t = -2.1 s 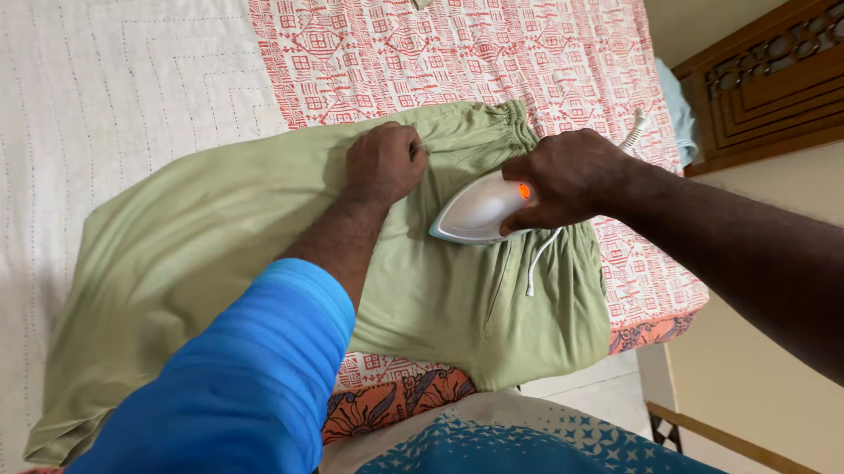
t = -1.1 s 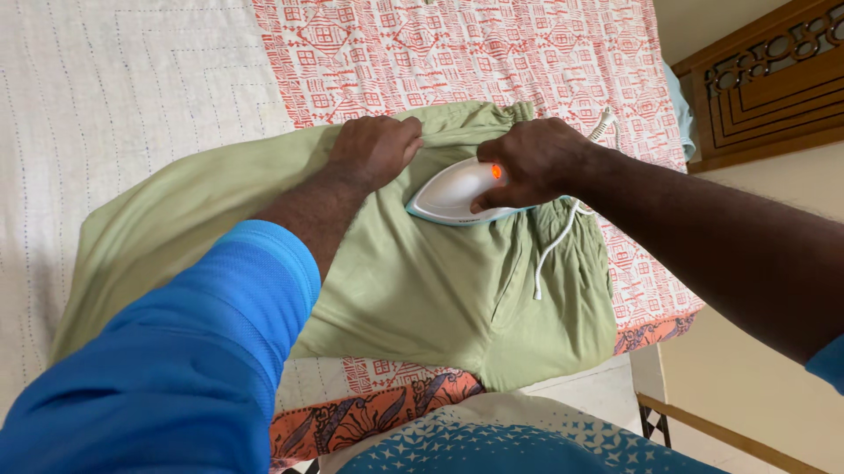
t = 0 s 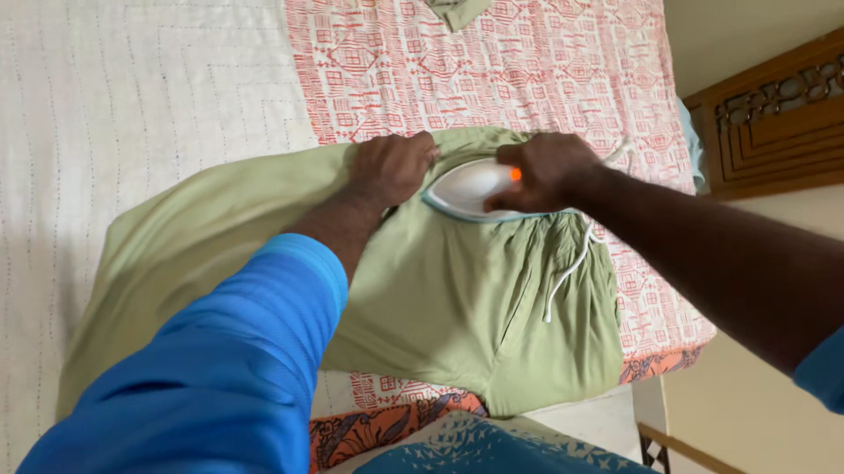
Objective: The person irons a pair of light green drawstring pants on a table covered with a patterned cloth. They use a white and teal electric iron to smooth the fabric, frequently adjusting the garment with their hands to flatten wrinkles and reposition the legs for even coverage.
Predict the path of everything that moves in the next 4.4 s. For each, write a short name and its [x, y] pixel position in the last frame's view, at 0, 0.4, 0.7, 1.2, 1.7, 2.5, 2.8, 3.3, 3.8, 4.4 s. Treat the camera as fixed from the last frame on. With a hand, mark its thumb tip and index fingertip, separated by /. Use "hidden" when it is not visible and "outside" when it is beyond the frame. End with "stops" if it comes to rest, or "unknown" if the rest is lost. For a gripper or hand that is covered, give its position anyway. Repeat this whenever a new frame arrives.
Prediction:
white and teal electric iron: [493, 190] [480, 211] [492, 209] [656, 227] [542, 291] [507, 277] [513, 277] [575, 346] [612, 454] [639, 466]
light green drawstring pants: [380, 263] [378, 263] [377, 255] [388, 248] [379, 260] [362, 273] [367, 259] [369, 249] [421, 271] [474, 262]
left hand: [436, 152]/[426, 151] [433, 160]/[420, 158] [430, 161]/[413, 156] [487, 231]/[477, 222] [474, 242]/[461, 242] [457, 229]/[445, 234] [445, 233]/[444, 231] [453, 244]/[448, 242] [541, 331]/[513, 309] [591, 262]/[626, 248]
right hand: [488, 209]/[499, 167] [483, 240]/[486, 192] [502, 237]/[495, 190] [656, 253]/[670, 207] [559, 335]/[553, 285] [530, 314]/[525, 269] [525, 314]/[526, 268] [571, 373]/[592, 341] [621, 432]/[620, 460] [651, 457]/outside

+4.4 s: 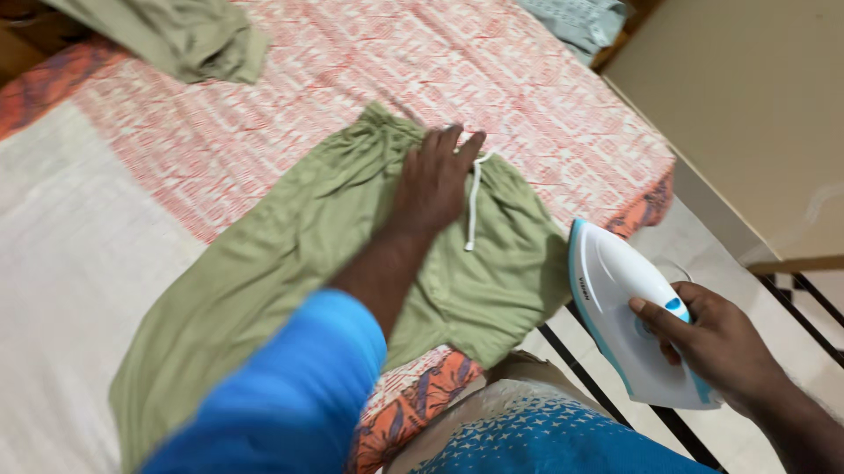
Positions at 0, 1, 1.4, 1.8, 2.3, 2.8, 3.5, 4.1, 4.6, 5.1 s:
white and teal electric iron: [633, 320] [515, 285] [474, 257] [457, 248] [429, 229] [458, 246] [524, 279] [576, 254] [510, 257] [483, 243]
light green drawstring pants: [353, 253] [339, 271] [331, 273] [327, 274] [318, 279] [316, 281] [329, 270] [336, 270] [333, 280] [329, 282]
left hand: [456, 176]/[472, 142] [426, 218]/[411, 220] [411, 228]/[400, 228] [409, 233]/[399, 228] [398, 227]/[394, 231] [393, 228]/[388, 230] [413, 217]/[392, 207] [457, 223]/[448, 226] [448, 242]/[441, 250] [435, 247]/[440, 249]
right hand: [633, 306]/[653, 324] [515, 272]/[520, 287] [468, 232]/[474, 254] [444, 208]/[453, 237] [418, 190]/[431, 231] [447, 202]/[463, 247] [515, 241]/[531, 273] [579, 226]/[589, 257] [486, 225]/[516, 248] [457, 211]/[489, 237]

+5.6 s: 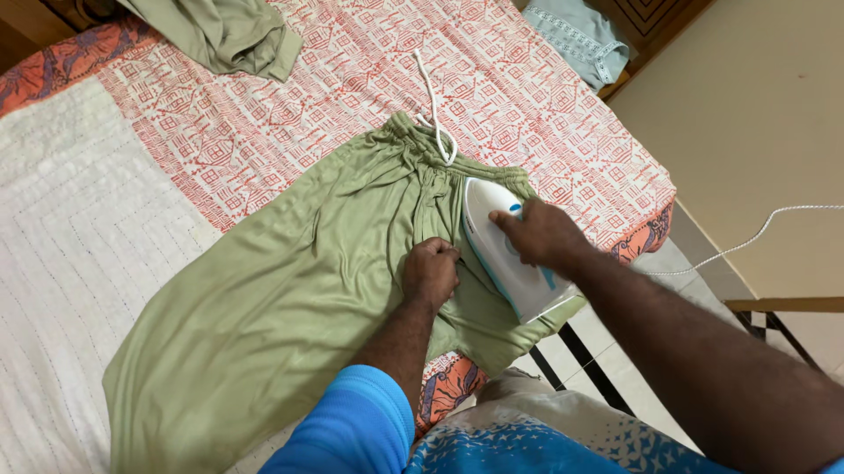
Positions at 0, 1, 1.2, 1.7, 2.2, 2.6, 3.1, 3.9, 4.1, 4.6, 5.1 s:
white and teal electric iron: [513, 250] [555, 244] [608, 269] [602, 236] [593, 240] [598, 242] [613, 261] [604, 80] [606, 126] [618, 160] [617, 148]
light green drawstring pants: [348, 276] [349, 281] [358, 271] [364, 249] [357, 243] [364, 246] [351, 244] [376, 265] [376, 265] [366, 299] [333, 285]
left hand: [457, 249]/[458, 259] [456, 246]/[452, 253] [477, 228]/[461, 227] [528, 155]/[513, 150] [521, 155]/[508, 158] [517, 150]/[506, 152] [513, 151]/[503, 155] [467, 302]/[449, 255] [463, 330]/[435, 280] [450, 351]/[447, 344] [370, 273]/[376, 274]
right hand: [493, 218]/[523, 236] [542, 216]/[572, 235] [590, 243]/[615, 259] [581, 217]/[608, 238] [568, 220]/[596, 247] [571, 227]/[599, 249] [590, 247]/[617, 270] [599, 115]/[608, 96] [596, 145]/[607, 125] [609, 192]/[632, 173] [511, 275]/[527, 263]

